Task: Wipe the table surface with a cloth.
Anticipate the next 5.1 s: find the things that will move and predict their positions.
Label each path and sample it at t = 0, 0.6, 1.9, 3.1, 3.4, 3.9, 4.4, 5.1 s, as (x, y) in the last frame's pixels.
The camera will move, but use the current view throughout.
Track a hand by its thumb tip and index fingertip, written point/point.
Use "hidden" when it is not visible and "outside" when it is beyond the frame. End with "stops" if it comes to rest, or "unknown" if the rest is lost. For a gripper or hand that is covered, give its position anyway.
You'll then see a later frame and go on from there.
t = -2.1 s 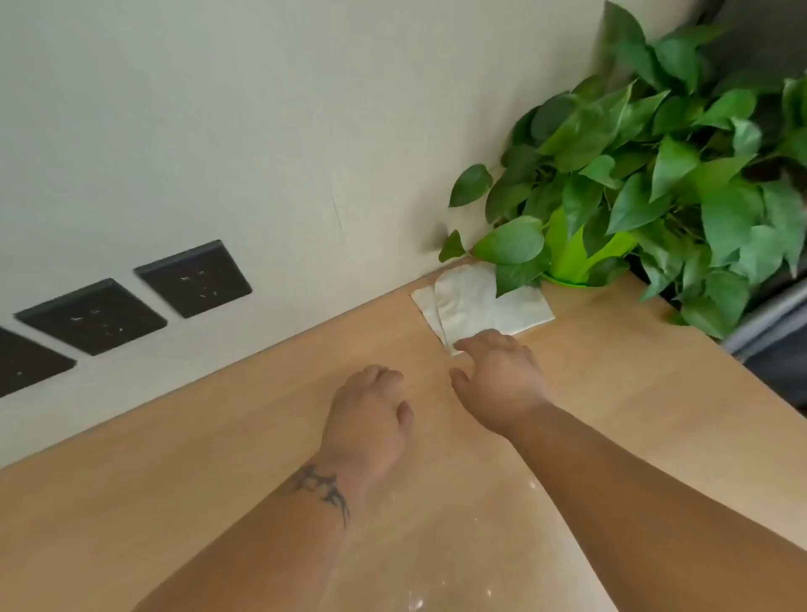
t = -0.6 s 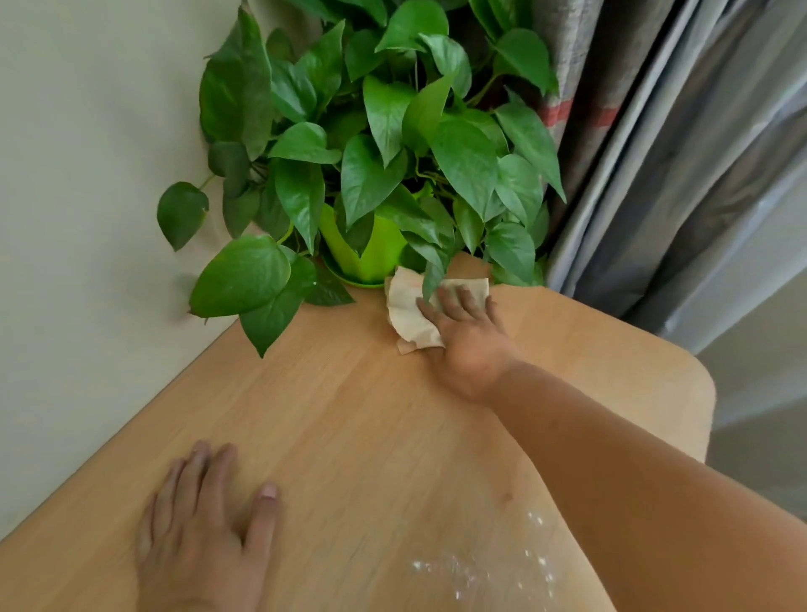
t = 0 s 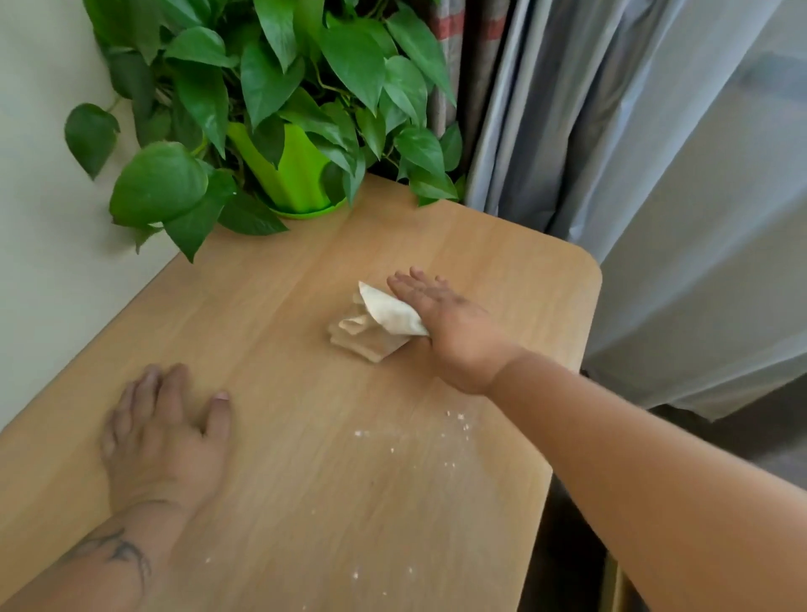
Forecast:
cream cleaning cloth: (380, 323) (460, 325) outside (210, 582) outside outside outside outside
left hand: (220, 392)/(181, 370) (357, 371)/(344, 336) (226, 451)/(237, 442) outside outside outside outside outside
right hand: (427, 326)/(396, 270) (462, 363)/(446, 315) outside (208, 592)/(215, 506) outside outside outside outside

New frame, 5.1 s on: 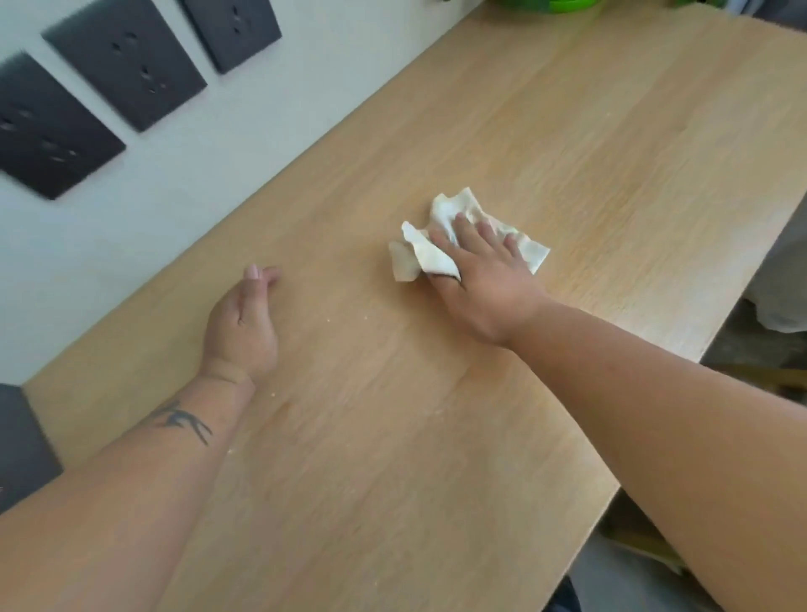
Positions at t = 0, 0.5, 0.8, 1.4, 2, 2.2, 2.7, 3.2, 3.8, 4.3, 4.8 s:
cream cleaning cloth: (451, 237) (284, 439) (313, 469) (296, 486) (87, 540) (100, 533) (189, 567) outside outside outside outside
left hand: (246, 269)/(284, 273) (235, 271)/(281, 274) (275, 380)/(298, 355) (382, 470)/(361, 408) (124, 526)/(116, 504) (142, 521)/(161, 494) (172, 558)/(220, 564) outside outside outside outside
right hand: (435, 264)/(432, 226) (285, 500)/(258, 436) (327, 465)/(311, 363) (389, 314)/(385, 267) (372, 333)/(358, 293) (307, 403)/(300, 342) (300, 401)/(297, 353) outside outside outside outside

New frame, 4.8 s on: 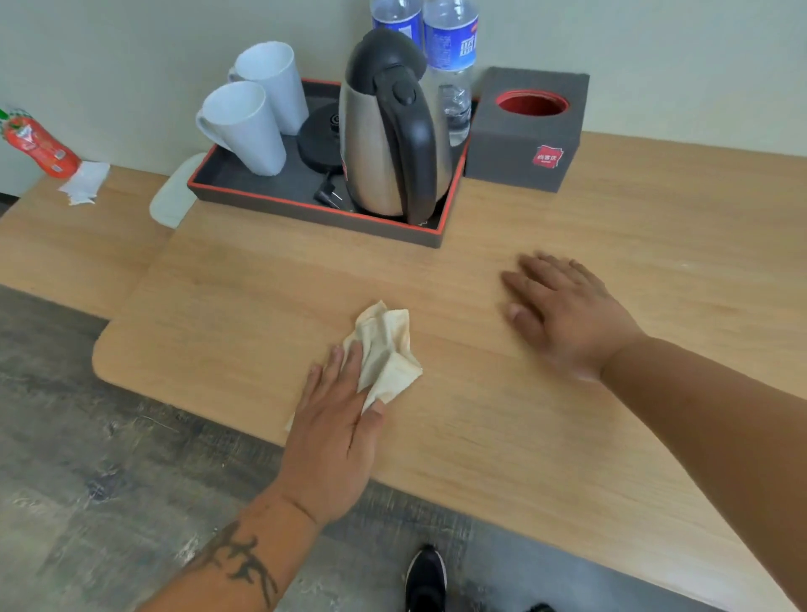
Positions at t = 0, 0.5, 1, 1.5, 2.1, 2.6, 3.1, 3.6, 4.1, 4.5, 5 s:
cream cleaning cloth: (375, 360) (594, 388) (618, 284) (663, 236) outside outside (624, 457) outside outside outside outside
left hand: (372, 396)/(368, 343) (594, 410)/(581, 367) (629, 299)/(616, 256) (676, 226)/(668, 214) outside outside/(805, 499) (606, 471)/(634, 421) outside outside outside outside
right hand: (514, 305)/(507, 271) (670, 285)/(653, 252) (771, 291)/(740, 260) outside outside outside outside outside outside outside outside

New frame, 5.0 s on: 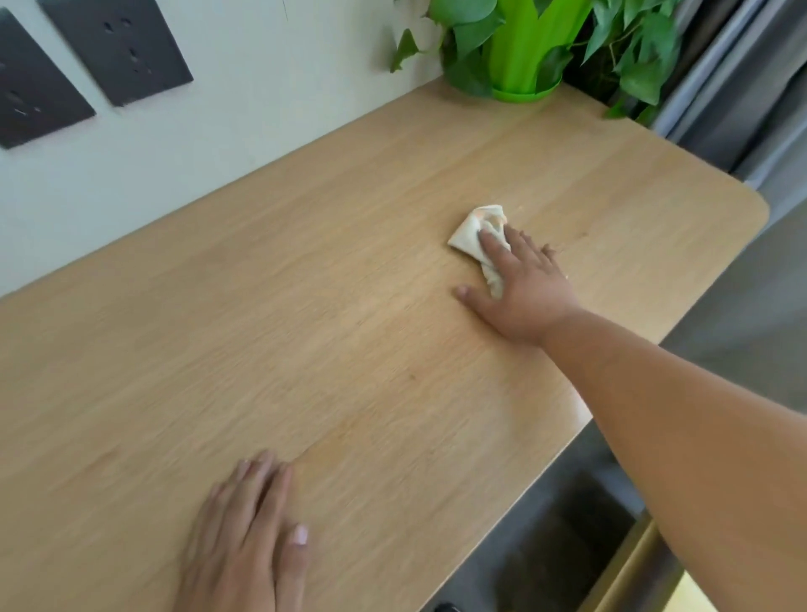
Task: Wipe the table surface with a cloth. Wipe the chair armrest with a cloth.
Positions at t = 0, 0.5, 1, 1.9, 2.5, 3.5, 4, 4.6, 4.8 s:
cream cleaning cloth: (487, 242) (397, 390) (534, 404) outside outside (707, 547) outside outside outside
left hand: (303, 515)/(288, 477) (300, 520)/(287, 472) (284, 545)/(282, 469) outside (780, 526)/(784, 536) (783, 457)/(752, 430) (763, 503)/(730, 465) (738, 564)/(711, 515) unknown
right hand: (462, 287)/(485, 230) (418, 437)/(391, 406) (536, 459)/(530, 413) outside outside (693, 573)/(694, 541) outside outside unknown

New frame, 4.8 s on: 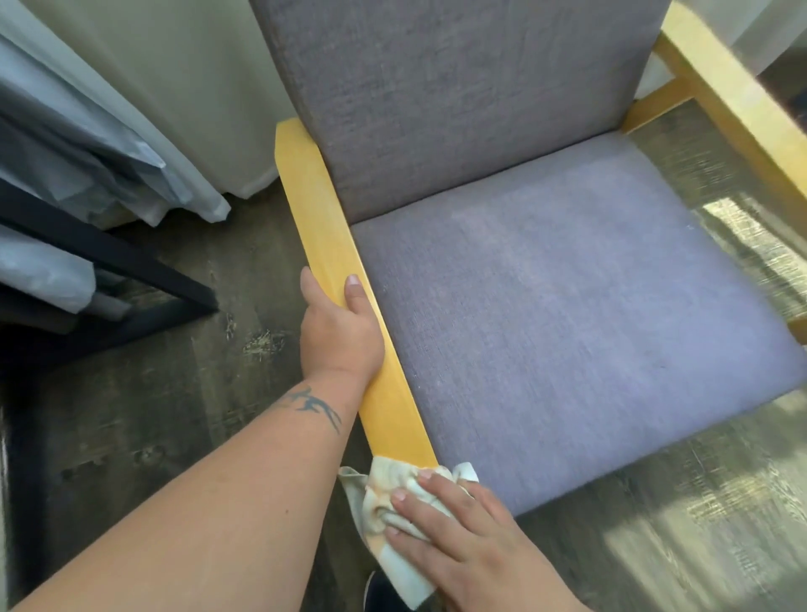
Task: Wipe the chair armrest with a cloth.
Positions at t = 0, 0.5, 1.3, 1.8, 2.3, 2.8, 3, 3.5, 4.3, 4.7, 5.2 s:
cream cleaning cloth: (452, 453) (595, 325) outside (743, 54) outside outside outside outside outside (686, 214) (705, 230)

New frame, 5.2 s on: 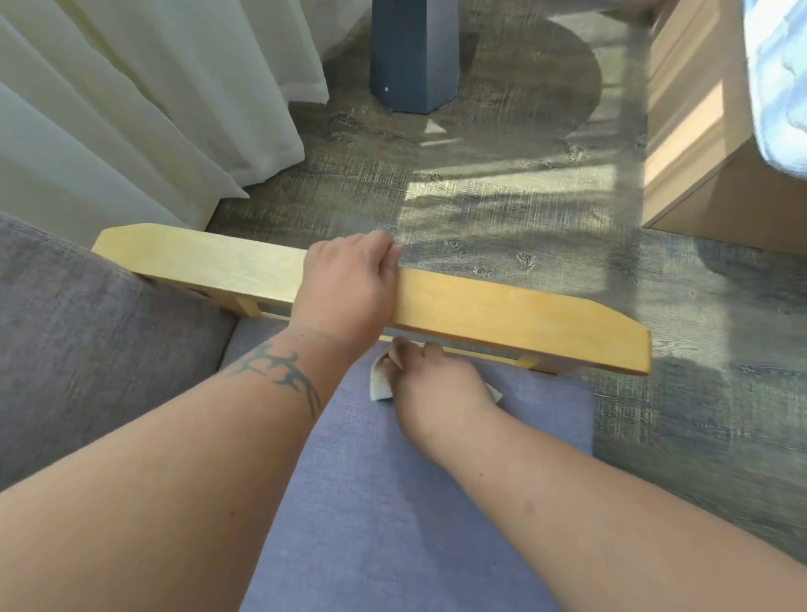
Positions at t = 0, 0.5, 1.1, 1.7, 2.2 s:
cream cleaning cloth: (386, 377) (551, 489) hidden hidden hidden
left hand: (393, 244)/(384, 267) (403, 292)/(410, 278) unknown
right hand: (409, 385)/(395, 348) (544, 444)/(500, 438) unknown

